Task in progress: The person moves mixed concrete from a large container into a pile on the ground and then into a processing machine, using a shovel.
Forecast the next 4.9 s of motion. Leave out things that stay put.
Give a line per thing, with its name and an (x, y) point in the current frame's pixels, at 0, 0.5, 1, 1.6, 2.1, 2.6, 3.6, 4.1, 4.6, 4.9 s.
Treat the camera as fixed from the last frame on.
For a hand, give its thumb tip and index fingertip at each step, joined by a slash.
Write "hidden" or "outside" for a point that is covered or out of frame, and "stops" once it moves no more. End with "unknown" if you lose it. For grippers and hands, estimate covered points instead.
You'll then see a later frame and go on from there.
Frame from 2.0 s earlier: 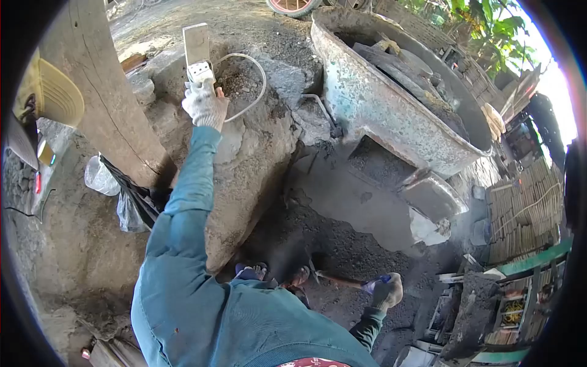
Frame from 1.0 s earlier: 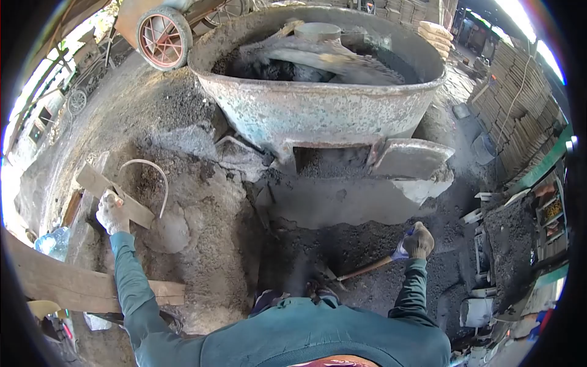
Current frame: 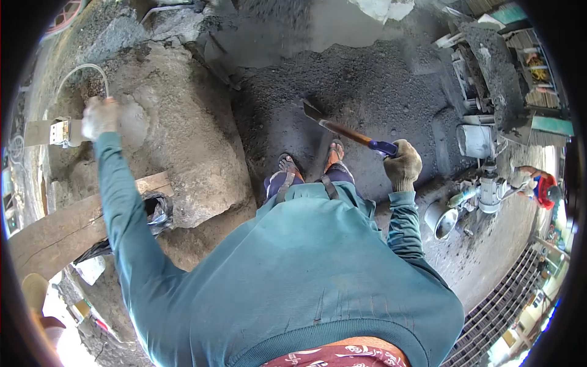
shovel with wooden shaft and purple D-handle: (347, 132) (378, 146) (450, 132) (462, 71) (454, 86) (444, 73) (436, 96) (462, 109) (415, 161) (394, 174)
left hand: (108, 97)/(98, 103) (279, 190)/(278, 197) (394, 120)/(395, 137) (460, 88)/(459, 89) (455, 98)/(447, 96) (450, 88)/(448, 87) (442, 115)/(436, 113) (454, 126)/(452, 129) (407, 170)/(407, 174) (384, 180)/(382, 183)
right hand: (393, 151)/(395, 148) (401, 180)/(403, 174) (467, 169)/(470, 167) (481, 118)/(479, 122) (466, 119)/(465, 122) (464, 123)/(464, 125) (461, 135)/(459, 137) (487, 143)/(481, 148) (400, 230)/(400, 230) (374, 216)/(374, 218)

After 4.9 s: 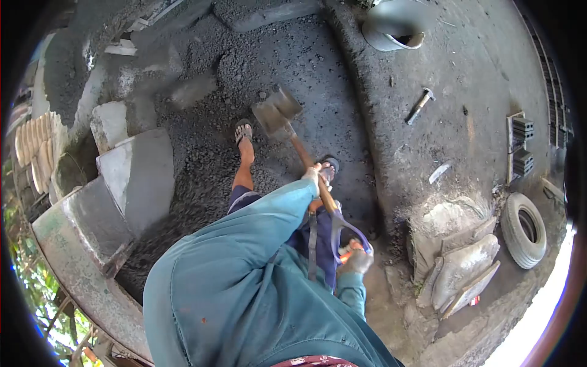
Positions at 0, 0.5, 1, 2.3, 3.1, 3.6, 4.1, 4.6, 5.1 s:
shovel with wooden shaft and purple D-handle: (308, 164) (236, 97) (237, 74) (240, 140) (233, 116) (201, 77) (254, 121) (312, 197) (263, 162)
left hand: (319, 162)/(323, 169) (244, 117)/(251, 131) (248, 105)/(243, 118) (269, 147)/(268, 159) (247, 136)/(250, 146) (202, 94)/(204, 103) (256, 117)/(262, 124) (334, 198)/(332, 199) (282, 148)/(285, 152)
right hand: (351, 242)/(355, 239) (253, 137)/(254, 136) (265, 120)/(268, 119) (370, 233)/(372, 232) (257, 172)/(261, 168) (201, 117)/(204, 115) (295, 185)/(294, 183) (388, 267)/(388, 265) (433, 206)/(434, 202)

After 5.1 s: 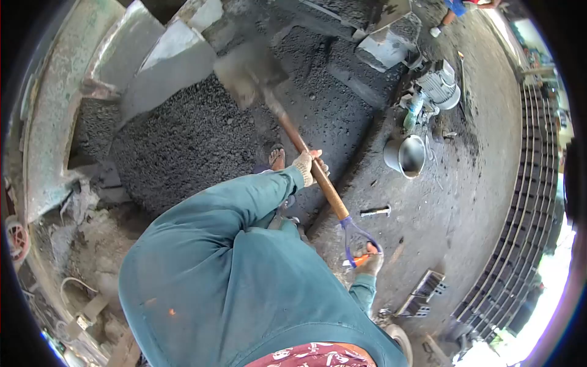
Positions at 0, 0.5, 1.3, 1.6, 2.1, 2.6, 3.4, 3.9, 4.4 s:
shovel with wooden shaft and purple D-handle: (303, 150) (286, 127) (268, 182) (274, 220) (253, 280) (271, 278) (276, 291) (271, 210) (257, 283)
left hand: (320, 153)/(318, 157) (290, 115)/(291, 119) (282, 256)/(286, 257) (288, 292)/(293, 292) (300, 333)/(305, 334) (321, 325)/(323, 325) (294, 355)/(295, 355) (270, 261)/(270, 260) (290, 334)/(291, 333)
right hand: (366, 247)/(367, 246) (319, 115)/(318, 122) (266, 188)/(267, 189) (276, 220)/(276, 223) (256, 285)/(260, 285) (281, 281)/(283, 275) (283, 293)/(286, 290) (271, 204)/(273, 201) (256, 278)/(258, 275)

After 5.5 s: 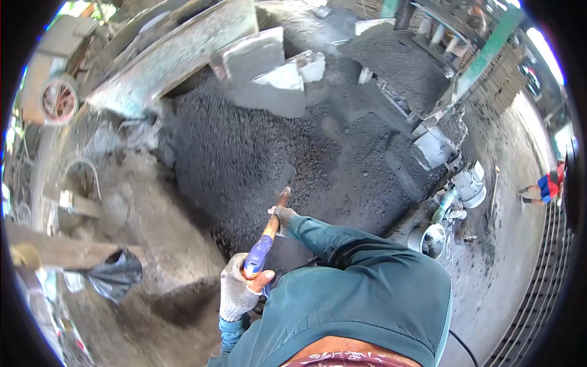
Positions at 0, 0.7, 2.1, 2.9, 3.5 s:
shovel with wooden shaft and purple D-handle: (277, 216) (336, 129) (411, 109) (429, 67) (407, 19)
left hand: (274, 270)/(254, 260) (328, 111)/(326, 113) (423, 98)/(420, 97) (437, 66)/(433, 68) (404, 31)/(414, 39)
right hand: (268, 210)/(272, 210) (442, 216)/(432, 199) (379, 210)/(386, 216) (440, 134)/(456, 149) outside

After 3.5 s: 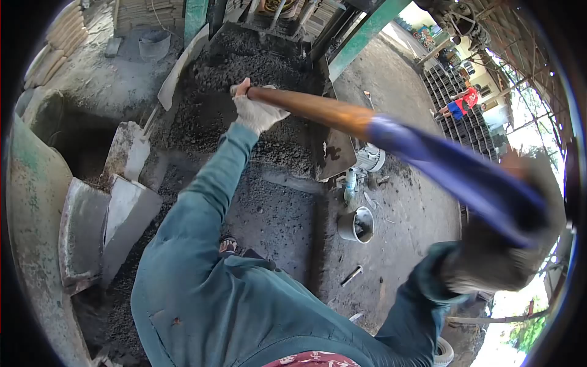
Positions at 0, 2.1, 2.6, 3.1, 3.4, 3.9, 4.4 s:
shovel with wooden shaft and purple D-handle: (280, 98) (286, 265) (245, 314) (273, 281) (350, 209) (281, 268) (246, 294)
left hand: (249, 81)/(272, 86) (284, 259)/(289, 263) (231, 308)/(233, 310) (280, 271)/(278, 274) (344, 177)/(338, 181) (297, 261)/(294, 267) (240, 285)/(243, 285)
right hand: (462, 156)/(483, 141) (384, 249)/(383, 245) (313, 293)/(313, 290) (351, 312)/(350, 310) (373, 287)/(376, 286) (354, 289)/(356, 285) (319, 271)/(319, 271)

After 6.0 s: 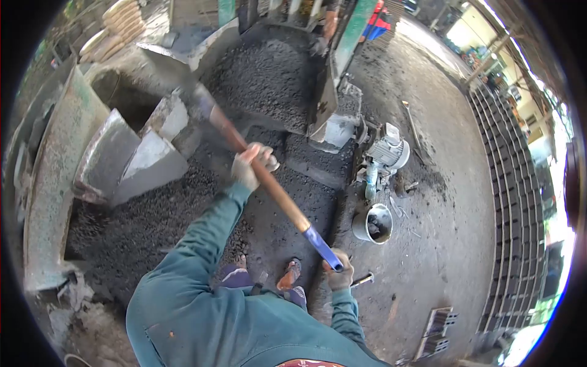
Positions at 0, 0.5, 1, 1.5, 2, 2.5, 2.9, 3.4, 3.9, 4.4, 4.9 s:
shovel with wooden shaft and purple D-handle: (255, 165) (252, 237) (235, 281) (255, 228) (303, 146) (245, 241) (216, 262) (224, 257) (238, 275) (270, 281) (249, 329)
left hand: (259, 147)/(260, 155) (250, 230)/(252, 233) (230, 272)/(231, 274) (263, 217)/(260, 224) (316, 128)/(313, 137) (236, 221)/(239, 226) (209, 242)/(211, 246) (222, 233)/(223, 237) (227, 255)/(232, 258) (259, 264)/(262, 264) (240, 314)/(243, 312)
right hand: (331, 259)/(333, 257) (326, 219)/(326, 221) (312, 270)/(313, 268) (336, 294)/(336, 291) (341, 266)/(344, 270) (345, 244)/(353, 234) (284, 283)/(278, 279) (299, 260)/(307, 243) (296, 261)/(294, 255) (306, 282)/(302, 276) (283, 322)/(276, 323)

